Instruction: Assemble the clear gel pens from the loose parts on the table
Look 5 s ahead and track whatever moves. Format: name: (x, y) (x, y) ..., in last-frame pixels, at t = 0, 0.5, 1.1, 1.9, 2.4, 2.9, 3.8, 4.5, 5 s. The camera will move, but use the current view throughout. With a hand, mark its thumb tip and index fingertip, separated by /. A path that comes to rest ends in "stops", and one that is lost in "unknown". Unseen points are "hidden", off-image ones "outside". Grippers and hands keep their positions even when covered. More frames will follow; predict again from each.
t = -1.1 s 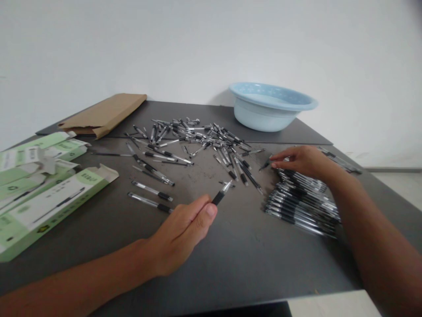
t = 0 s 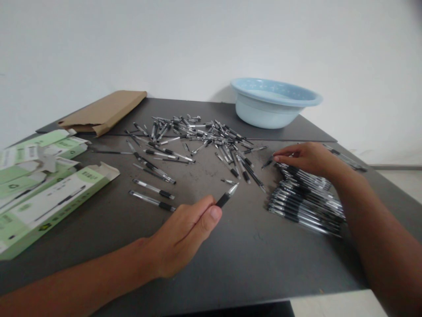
clear gel pen with black grip: (223, 200) (225, 203) (230, 208) (247, 214) (229, 210) (229, 211) (250, 221) (223, 205) (224, 203)
left hand: (221, 208)/(208, 230) (223, 211)/(209, 234) (221, 221)/(214, 234) (236, 237)/(234, 233) (221, 222)/(211, 239) (221, 224)/(211, 241) (231, 239)/(229, 238) (216, 220)/(208, 235) (216, 218)/(208, 237)
right hand: (276, 158)/(275, 156) (274, 159)/(271, 158) (241, 152)/(236, 146) (198, 139)/(199, 139) (201, 141)/(201, 136) (200, 143)/(201, 137) (210, 140)/(212, 139) (198, 140)/(198, 135) (195, 141)/(195, 136)

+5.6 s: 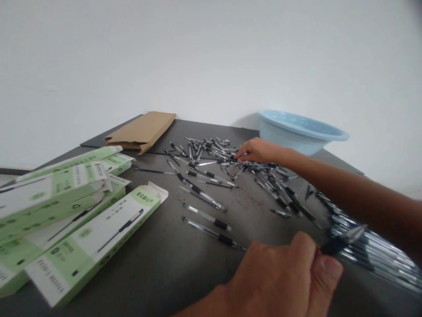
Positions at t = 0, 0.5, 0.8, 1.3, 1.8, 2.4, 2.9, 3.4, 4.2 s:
clear gel pen with black grip: (335, 245) (335, 241) (338, 244) (329, 243) (317, 247) (301, 245) (306, 245) (305, 240) (309, 234)
clear pen cap with black clip: hidden hidden hidden (249, 145) (329, 198) (356, 209) (338, 217) (329, 218) (303, 211)
left hand: (338, 268)/(314, 272) (335, 275)/(314, 264) (330, 270)/(313, 264) (332, 262)/(315, 272) (330, 266)/(325, 297) (323, 270)/(306, 294) (326, 263)/(312, 299) (324, 251)/(316, 282) (319, 242)/(302, 279)
right hand: (239, 160)/(237, 159) (212, 154)/(212, 150) (211, 157)/(211, 153) (251, 146)/(246, 144) (356, 194)/(336, 185) (385, 217)/(383, 205) (361, 225)/(371, 218) (352, 224)/(358, 219) (352, 258)/(335, 220)

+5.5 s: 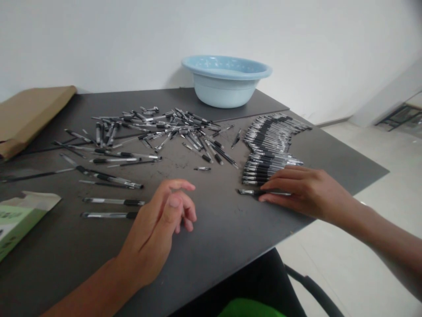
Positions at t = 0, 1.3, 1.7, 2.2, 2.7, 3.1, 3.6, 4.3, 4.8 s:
clear pen barrel with black grip: (164, 143) (164, 143) (164, 143) (164, 143) (163, 145) (159, 144) (185, 192) (201, 175) (202, 193)
left hand: (174, 194)/(191, 191) (182, 196)/(193, 194) (197, 204)/(204, 209) (198, 219)/(208, 216) (211, 229)/(216, 218) (168, 198)/(173, 225) (165, 172)/(184, 189) (198, 197)/(204, 195) (200, 223)/(204, 213)
right hand: (267, 201)/(262, 191) (281, 197)/(278, 192) (283, 196)/(279, 190) (178, 153)/(172, 152) (165, 145)/(163, 148) (159, 148)/(156, 146) (195, 185)/(178, 187) (194, 149)/(196, 145) (192, 151)/(195, 150)

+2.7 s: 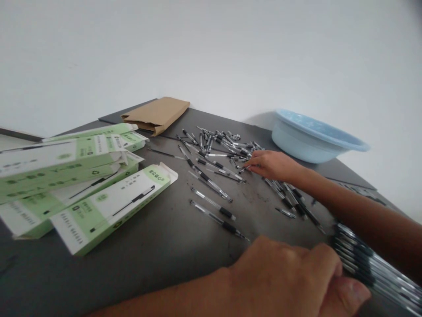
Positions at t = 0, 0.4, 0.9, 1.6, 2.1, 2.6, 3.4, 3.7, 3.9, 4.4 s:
clear pen barrel with black grip: (245, 167) (258, 168) (298, 229) (326, 222) (325, 242) (330, 250) (327, 249) (328, 256) (325, 254) (320, 249)
left hand: (372, 298)/(339, 282) (315, 232)/(312, 262) (296, 202)/(297, 226) (335, 247)/(323, 245) (329, 277)/(327, 267) (331, 278)/(326, 271) (328, 276)/(325, 274) (331, 284)/(325, 283) (328, 281)/(324, 281) (326, 274)/(320, 274)
right hand: (250, 168)/(244, 169) (263, 173)/(256, 169) (307, 228)/(296, 221) (302, 190)/(294, 185) (274, 185)/(272, 184) (285, 186)/(286, 186) (308, 204)/(308, 206) (305, 209)/(308, 212) (305, 211)/(308, 213) (317, 207)/(316, 213)

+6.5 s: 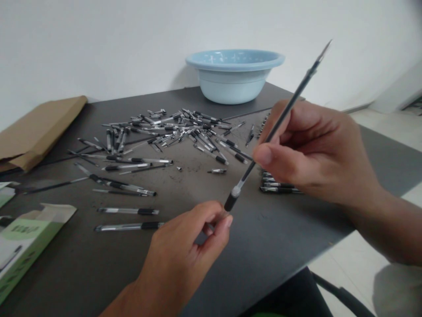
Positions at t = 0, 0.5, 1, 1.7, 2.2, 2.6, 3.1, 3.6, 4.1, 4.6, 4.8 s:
clear pen barrel with black grip: (229, 203) (225, 202) (230, 205) (229, 202) (224, 202) (225, 205) (231, 201) (236, 200) (223, 200) (217, 199) (216, 198)
left hand: (220, 219)/(225, 222) (222, 219)/(222, 216) (224, 223)/(226, 219) (222, 221)/(226, 221) (218, 227)/(226, 223) (217, 229)/(225, 221) (217, 227)/(225, 216) (220, 226)/(227, 214) (211, 226)/(223, 217) (210, 222)/(220, 217) (210, 221)/(221, 217)

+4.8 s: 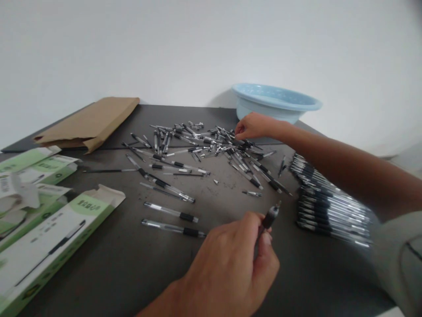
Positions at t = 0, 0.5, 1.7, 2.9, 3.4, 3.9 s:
clear pen barrel with black grip: (268, 220) (274, 224) (269, 227) (275, 230) (274, 231) (276, 235)
silver cone pen tip: (236, 134) (295, 191) (322, 211) (289, 209) (282, 211) (285, 216)
left hand: (264, 241)/(272, 240) (266, 243)/(277, 249) (262, 236)/(268, 244) (282, 251)/(290, 262) (284, 252)/(294, 262) (285, 255)/(294, 267)
right hand: (238, 136)/(238, 138) (295, 190)/(289, 201) (338, 224)/(316, 210) (346, 235)/(296, 208) (305, 219)/(261, 214) (318, 225)/(272, 213)

